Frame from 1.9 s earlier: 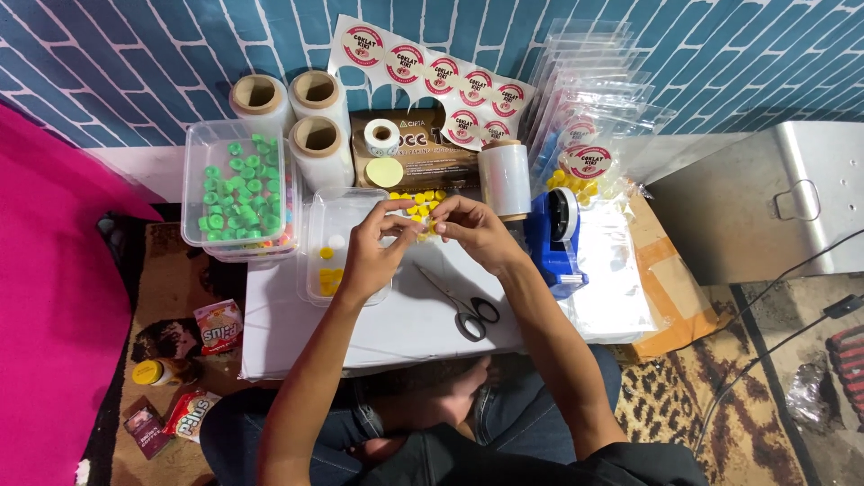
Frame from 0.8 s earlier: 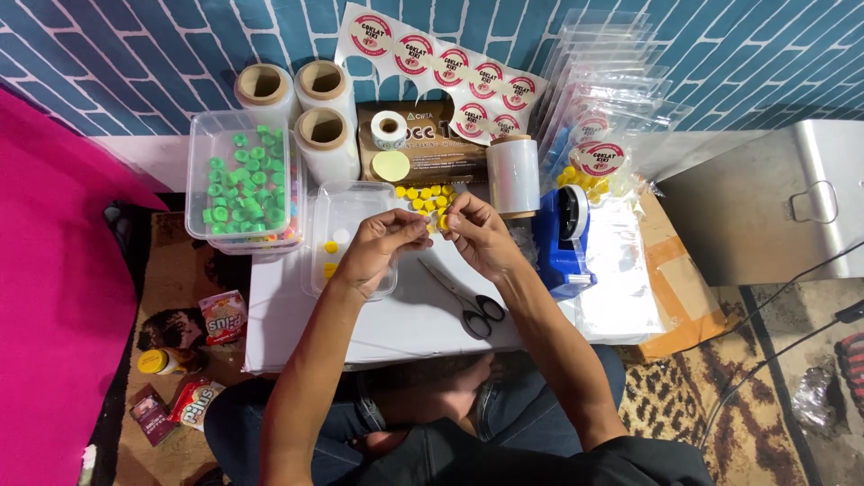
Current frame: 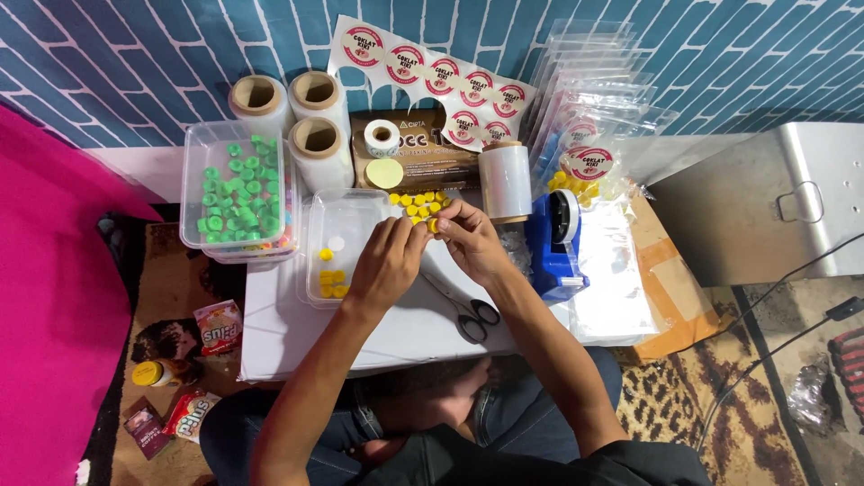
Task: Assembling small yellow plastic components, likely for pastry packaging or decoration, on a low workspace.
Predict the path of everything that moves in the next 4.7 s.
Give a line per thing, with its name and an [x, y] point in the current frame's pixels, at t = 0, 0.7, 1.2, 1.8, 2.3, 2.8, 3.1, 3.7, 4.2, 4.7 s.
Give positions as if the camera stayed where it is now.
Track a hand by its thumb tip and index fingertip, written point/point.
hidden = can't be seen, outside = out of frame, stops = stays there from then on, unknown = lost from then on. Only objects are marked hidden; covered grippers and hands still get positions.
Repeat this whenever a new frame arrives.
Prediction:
small yellow cap in clear film: [433, 225] [427, 234] [422, 240] [422, 237] [414, 237] [418, 231] [415, 225] [422, 202] [418, 211] [415, 212]
left hand: [430, 233]/[424, 223] [427, 244]/[419, 243] [416, 238]/[406, 259] [415, 235]/[409, 257] [412, 232]/[403, 251] [412, 227]/[402, 242] [410, 221]/[401, 237] [416, 203]/[409, 219] [412, 213]/[412, 230] [408, 212]/[405, 234]
right hand: [436, 219]/[437, 215] [429, 236]/[423, 235] [424, 245]/[418, 235] [434, 236]/[423, 228] [414, 248]/[418, 226] [421, 235]/[416, 223] [419, 230]/[416, 217] [424, 210]/[421, 193] [426, 209]/[414, 208] [424, 216]/[415, 206]

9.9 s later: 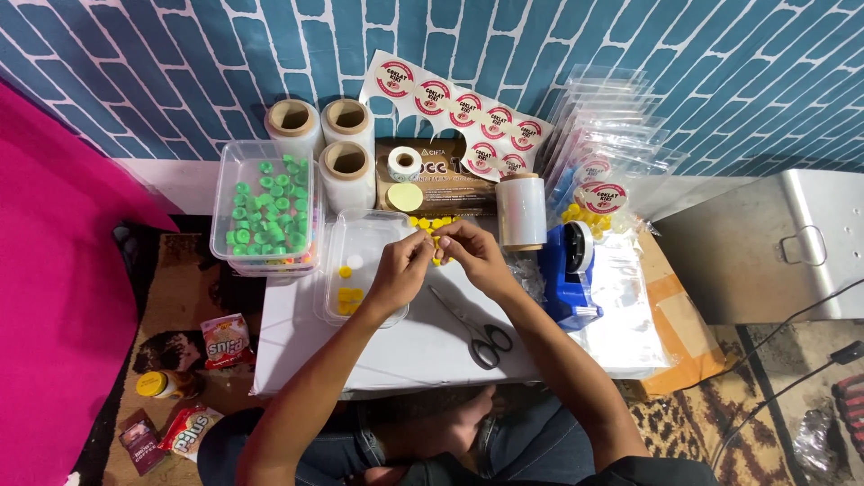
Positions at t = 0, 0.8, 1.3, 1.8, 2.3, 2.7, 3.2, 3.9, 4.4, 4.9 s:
right hand: [441, 238]/[434, 235] [436, 248]/[433, 238] [436, 248]/[433, 236] [432, 251]/[432, 238] [433, 252]/[433, 238] [435, 253]/[435, 239] [442, 257]/[441, 244] [445, 261]/[446, 248] [446, 263]/[448, 249] [445, 256]/[446, 249]

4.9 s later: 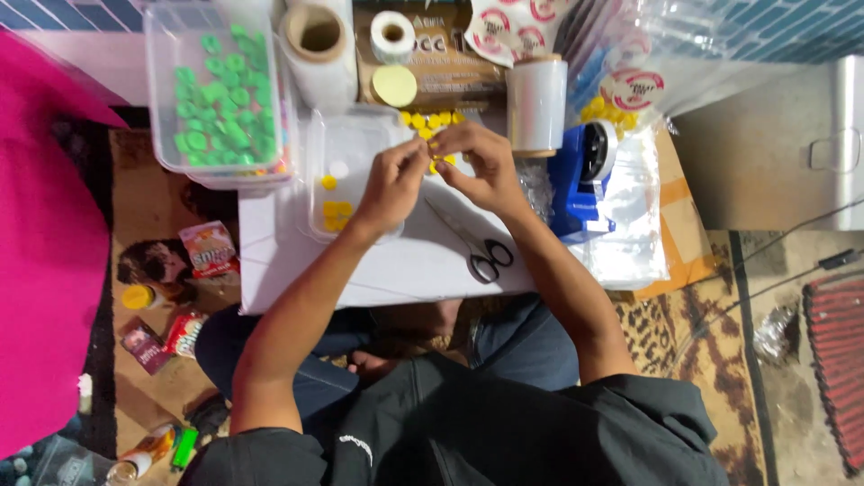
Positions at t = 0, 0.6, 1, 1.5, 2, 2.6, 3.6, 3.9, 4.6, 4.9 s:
small yellow cap in clear film: [432, 154] [434, 154] [443, 129] [423, 133] [419, 116] [418, 133] [423, 139] [419, 139] [418, 146] [424, 145]
left hand: [427, 150]/[425, 176] [431, 147]/[427, 175] [440, 134]/[434, 155] [417, 126]/[415, 150] [415, 120]/[417, 140] [413, 138]/[413, 159] [420, 141]/[416, 164] [416, 147]/[410, 170] [410, 138]/[415, 167] [422, 144]/[422, 165]
right hand: [430, 163]/[432, 154] [430, 162]/[434, 148] [452, 128]/[442, 123] [418, 144]/[424, 132] [422, 125]/[416, 107] [427, 141]/[415, 122] [430, 143]/[421, 132] [423, 153]/[423, 141] [427, 156]/[423, 123] [468, 225]/[482, 217]

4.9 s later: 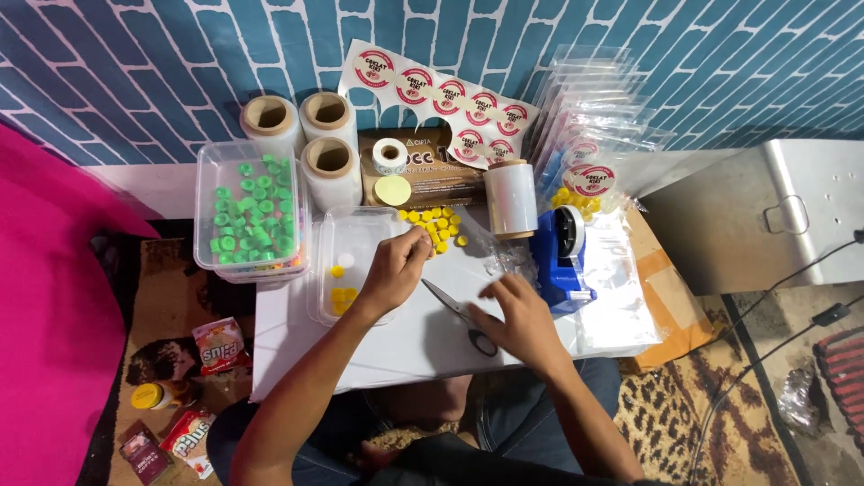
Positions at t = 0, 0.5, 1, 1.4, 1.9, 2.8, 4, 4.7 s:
small yellow cap in clear film: [430, 240] [439, 238] [442, 243] [444, 241] [444, 245] [425, 231] [468, 267] [423, 227]
black-handled scissors: [464, 319] [480, 302] [473, 310] [470, 300] [470, 297] [461, 290] [473, 296] [473, 296]
left hand: [428, 240]/[429, 256] [431, 237]/[440, 252] [436, 243]/[440, 254] [445, 252]/[445, 259] [440, 246]/[442, 265] [426, 236]/[431, 254] [465, 270]/[467, 262] [426, 225]/[426, 230]
right hand: [472, 306]/[483, 298] [496, 324]/[499, 317] [477, 338]/[481, 333] [469, 321]/[471, 323] [469, 315]/[478, 321] [463, 310]/[471, 311] [474, 274]/[474, 274] [484, 222]/[484, 222]

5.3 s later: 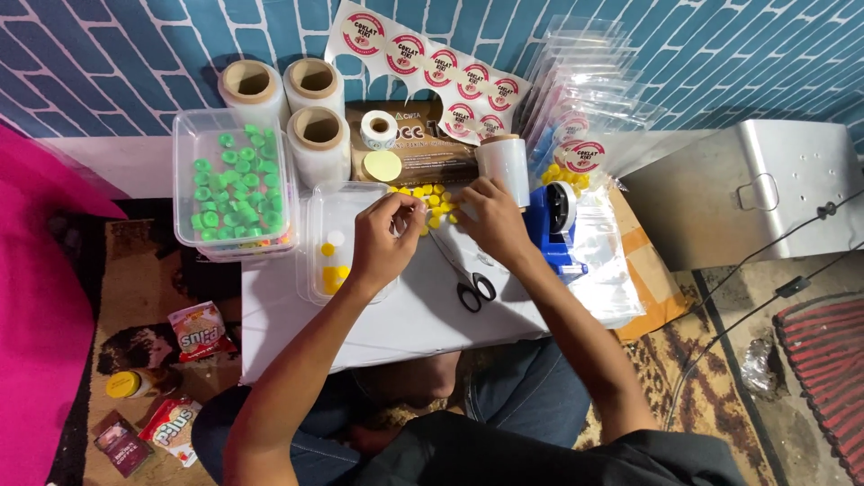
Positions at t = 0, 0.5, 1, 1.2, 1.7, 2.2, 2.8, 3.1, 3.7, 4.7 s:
small yellow cap in clear film: [421, 205] [452, 223] [442, 219] [444, 220] [446, 219] [446, 220] [445, 221] [445, 221] [446, 221] [437, 218]
left hand: [423, 207]/[421, 209] [445, 230]/[447, 217] [445, 228]/[440, 219] [447, 229]/[441, 221] [447, 229]/[441, 219] [448, 230]/[441, 221] [449, 231]/[441, 222] [448, 230]/[441, 221] [443, 231]/[442, 219] [436, 230]/[435, 211]
right hand: [452, 215]/[454, 203] [448, 228]/[452, 215] [560, 235]/[563, 235] [579, 243]/[586, 249] [581, 249]/[579, 258] [588, 267]/[581, 276] [582, 282]/[574, 286] [575, 281]/[567, 282] [504, 257]/[499, 255] [450, 216]/[444, 217]

